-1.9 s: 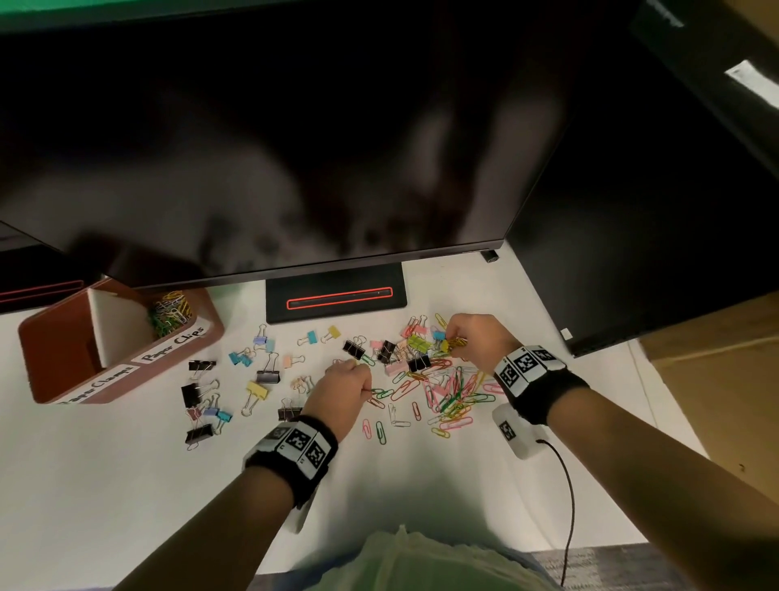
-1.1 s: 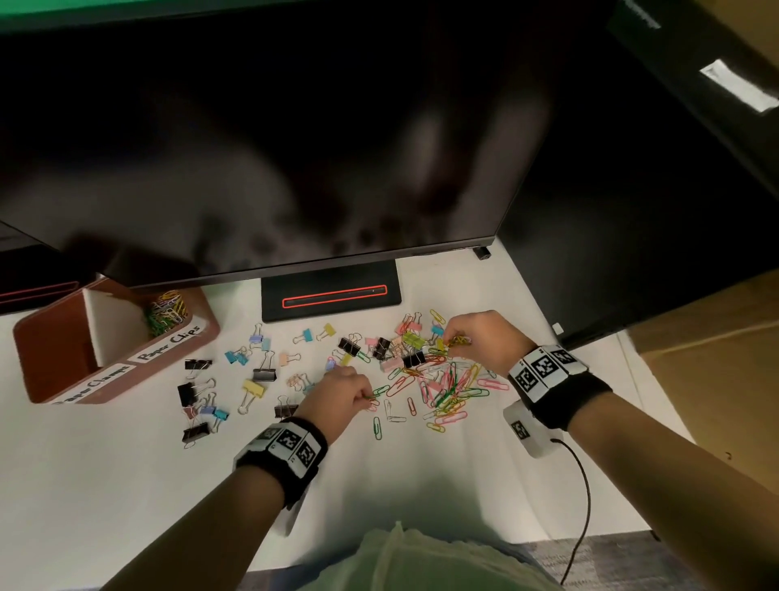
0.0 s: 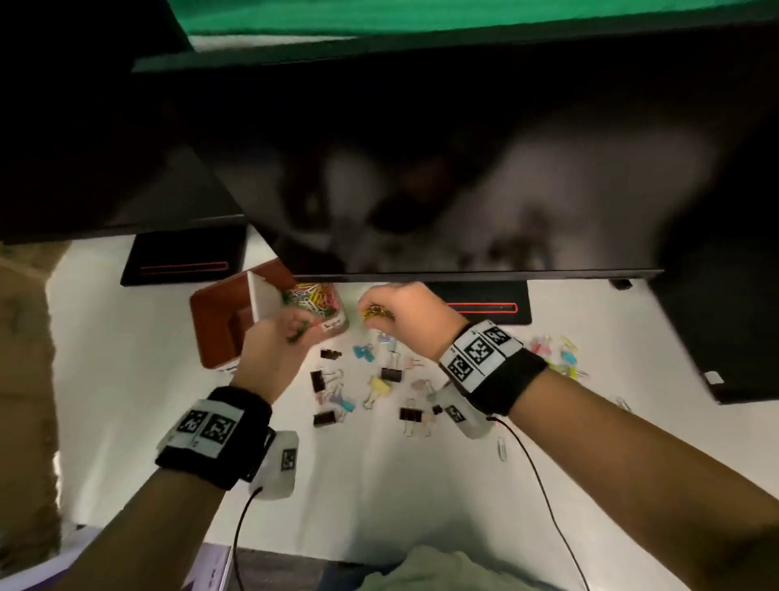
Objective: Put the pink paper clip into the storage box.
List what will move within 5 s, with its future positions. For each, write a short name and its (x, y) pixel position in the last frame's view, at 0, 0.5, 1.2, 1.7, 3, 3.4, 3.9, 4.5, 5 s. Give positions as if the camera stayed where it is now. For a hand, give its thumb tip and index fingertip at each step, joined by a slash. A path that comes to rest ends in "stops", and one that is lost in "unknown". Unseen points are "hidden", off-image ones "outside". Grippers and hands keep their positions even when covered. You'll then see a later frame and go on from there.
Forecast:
pink paper clip: hidden hidden (485, 419) (485, 419) (485, 419) (485, 419) (491, 422) (506, 408) (513, 406)
left hand: (325, 327)/(315, 328) (302, 332)/(315, 314) (466, 403)/(461, 372) (452, 371)/(456, 364) (452, 348)/(453, 349) (495, 408)/(500, 401) (490, 418)/(490, 418) (509, 405)/(518, 394) (515, 394)/(512, 400)
right hand: (368, 320)/(359, 307) (345, 316)/(334, 305) (516, 383)/(501, 357) (498, 377)/(498, 375) (513, 398)/(502, 400) (558, 412)/(544, 406) (539, 408)/(523, 410) (574, 398)/(559, 391) (572, 427)/(550, 430)

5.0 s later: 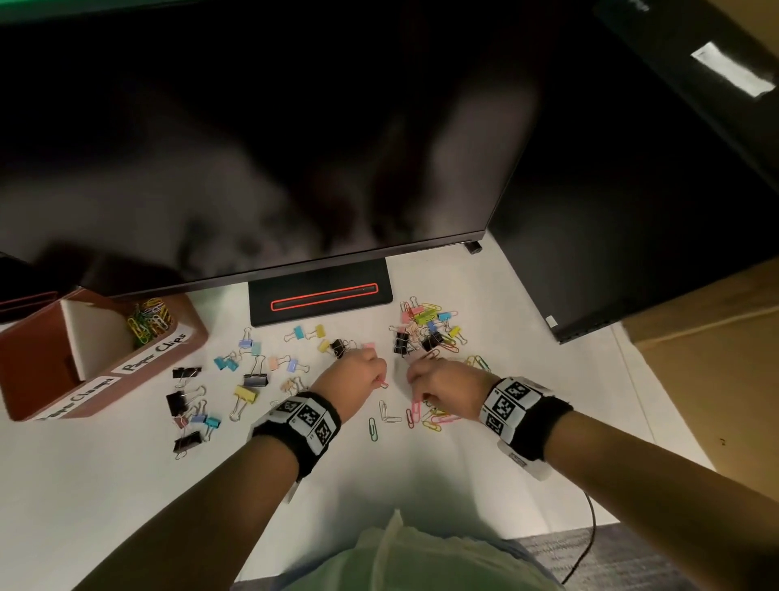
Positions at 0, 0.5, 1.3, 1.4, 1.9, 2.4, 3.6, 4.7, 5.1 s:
pink paper clip: (382, 385) (369, 395) hidden hidden hidden hidden hidden hidden hidden
green paper clip: (372, 429) (372, 429) (364, 407) (359, 405) (328, 402) hidden hidden hidden hidden
left hand: (379, 374)/(379, 379) (367, 389)/(369, 390) (358, 401)/(357, 399) (356, 402)/(356, 397) (323, 403)/(326, 399) (98, 335)/(100, 329) (422, 352)/(420, 331) (406, 344)/(410, 345) (407, 356)/(410, 344)
right hand: (433, 394)/(416, 400) (419, 387)/(403, 396) (415, 397)/(402, 405) (414, 396)/(402, 402) (389, 393)/(379, 396) (115, 339)/(107, 336) (440, 332)/(409, 310) (443, 332)/(423, 320) (446, 331)/(437, 331)

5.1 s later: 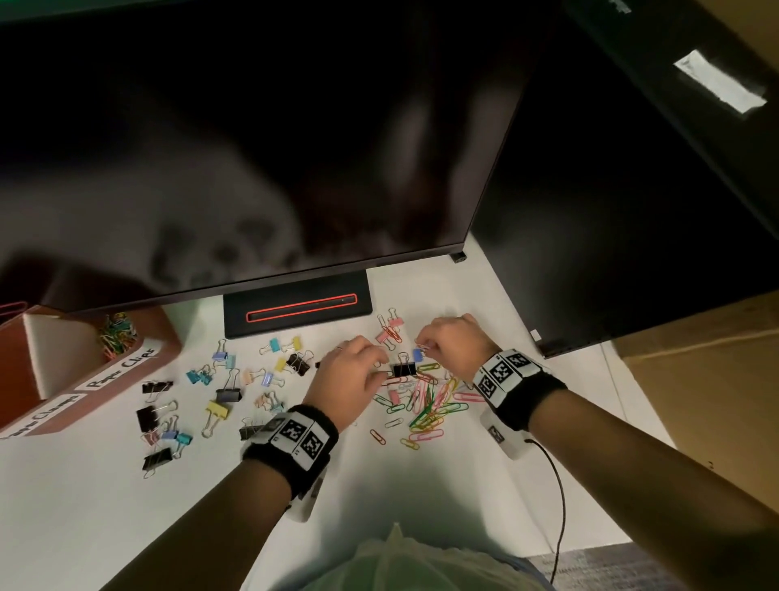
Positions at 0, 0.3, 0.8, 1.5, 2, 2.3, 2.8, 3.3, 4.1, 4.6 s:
blue binder clip: (417, 355) (417, 355) (417, 355) (417, 355) (415, 356) (416, 356) (416, 345) (394, 351) stops
bunch of mixed-color paper clips: hidden (393, 378) (377, 385) (387, 390) (386, 393) (383, 397) (384, 392) (383, 399) (381, 393) (156, 351)
left hand: (383, 372)/(387, 359) (388, 381)/(392, 371) (370, 382)/(373, 382) (382, 394)/(392, 379) (382, 395)/(384, 387) (379, 402)/(382, 392) (378, 398)/(378, 384) (378, 396)/(378, 389) (375, 390)/(377, 384) (168, 364)/(160, 367)
right hand: (426, 344)/(417, 344) (437, 344)/(427, 345) (432, 339)/(424, 338) (424, 350)/(420, 343) (432, 353)/(413, 348) (430, 364)/(416, 352) (422, 347)/(420, 345) (430, 341)/(416, 317) (419, 342)/(411, 343) (249, 337)/(245, 342)

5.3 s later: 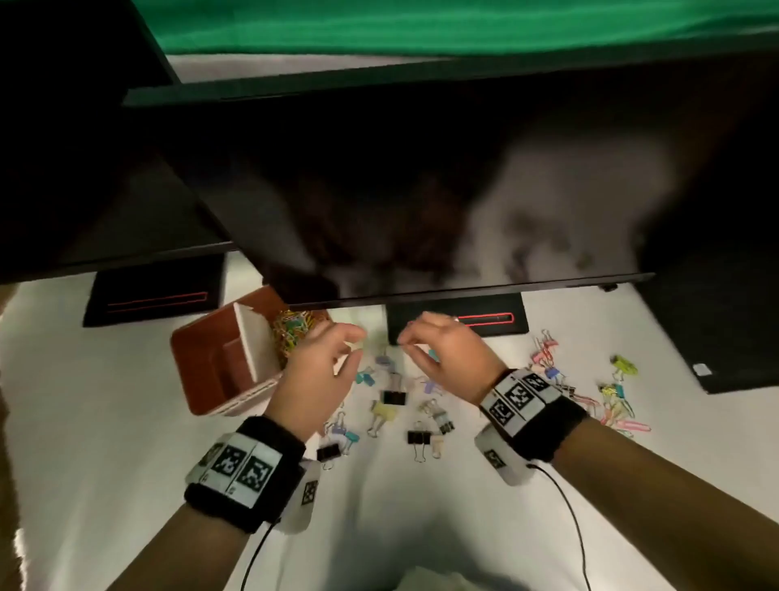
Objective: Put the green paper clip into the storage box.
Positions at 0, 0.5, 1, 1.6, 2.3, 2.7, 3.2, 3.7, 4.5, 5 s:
left hand: (357, 351)/(365, 333) (566, 435)/(561, 414) (555, 439)/(550, 438) (567, 436)/(564, 434) (532, 421)/(537, 421) (528, 417)/(529, 419) (520, 410)/(526, 398) (522, 409)/(522, 410) (515, 450)/(520, 432) (501, 438)/(507, 442)
right hand: (404, 349)/(398, 348) (556, 349)/(553, 343) (577, 347)/(561, 342) (587, 356)/(568, 352) (580, 363)/(562, 363) (550, 339)/(539, 344) (564, 345)/(546, 349) (578, 361)/(560, 361) (612, 434)/(582, 414) (601, 428)/(585, 418)

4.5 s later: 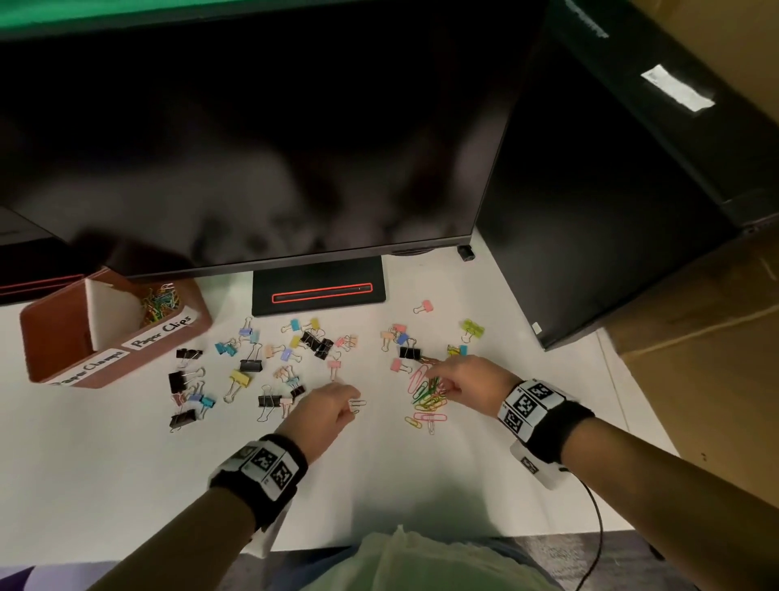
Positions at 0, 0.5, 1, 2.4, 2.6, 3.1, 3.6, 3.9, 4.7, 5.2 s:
bunch of green paper clips: (431, 390) (429, 388) (450, 364) (188, 312) (108, 299) hidden hidden hidden hidden hidden
bunch of pink and green paper clips: hidden hidden hidden hidden hidden hidden hidden hidden (476, 377) (460, 377)
left hand: (351, 407)/(361, 392) (349, 399)/(354, 403) (412, 390)/(414, 366) (121, 324)/(113, 322) (117, 318)/(112, 314) (173, 354)/(181, 340) (336, 407)/(322, 406) (340, 390)/(333, 390) (407, 395)/(411, 388) (432, 419)/(429, 424)
right hand: (444, 390)/(424, 374) (438, 385)/(430, 378) (457, 369)/(454, 362) (203, 320)/(200, 314) (124, 304)/(120, 293) (237, 327)/(235, 317) (420, 419)/(430, 371) (448, 412)/(442, 374) (489, 380)/(491, 376) (465, 376)/(467, 373)

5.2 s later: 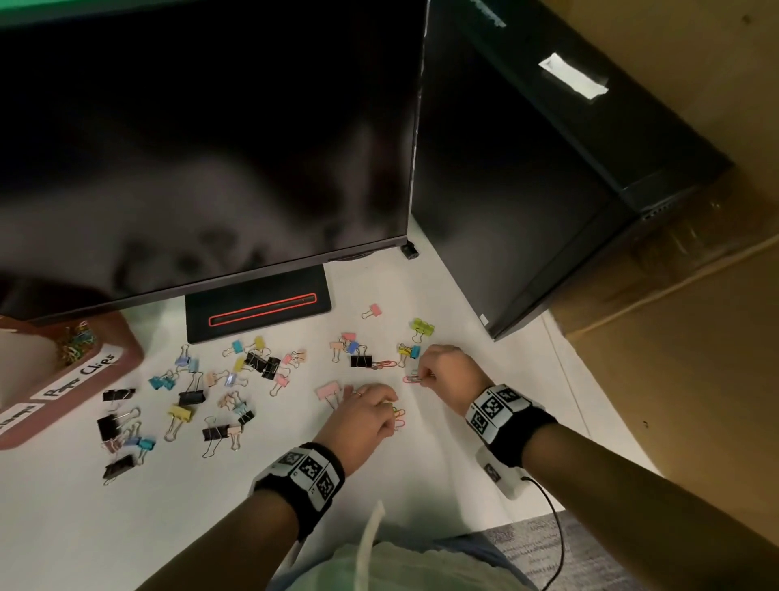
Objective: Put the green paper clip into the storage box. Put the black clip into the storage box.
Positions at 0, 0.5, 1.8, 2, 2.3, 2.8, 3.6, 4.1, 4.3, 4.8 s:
bunch of pink and yellow paper clips: (397, 416) (378, 404) (298, 415) (194, 402) (23, 358) hidden hidden hidden hidden hidden
bunch of pink and green paper clips: (414, 379) (408, 380) (351, 392) (290, 382) (53, 359) hidden hidden hidden hidden hidden
left hand: (390, 426)/(387, 432) (369, 403)/(372, 398) (289, 411)/(295, 411) (190, 410)/(194, 407) (20, 370)/(21, 371) (38, 369)/(47, 342) (370, 407)/(371, 386) (353, 395)/(352, 394) (323, 402)/(330, 400) (266, 398)/(270, 399)
right hand: (418, 378)/(421, 373) (413, 374)/(410, 374) (356, 390)/(358, 390) (298, 384)/(299, 385) (65, 360)/(66, 355) (74, 365)/(67, 351) (446, 404)/(446, 389) (410, 409)/(407, 409) (371, 432)/(370, 431) (358, 416)/(350, 409)

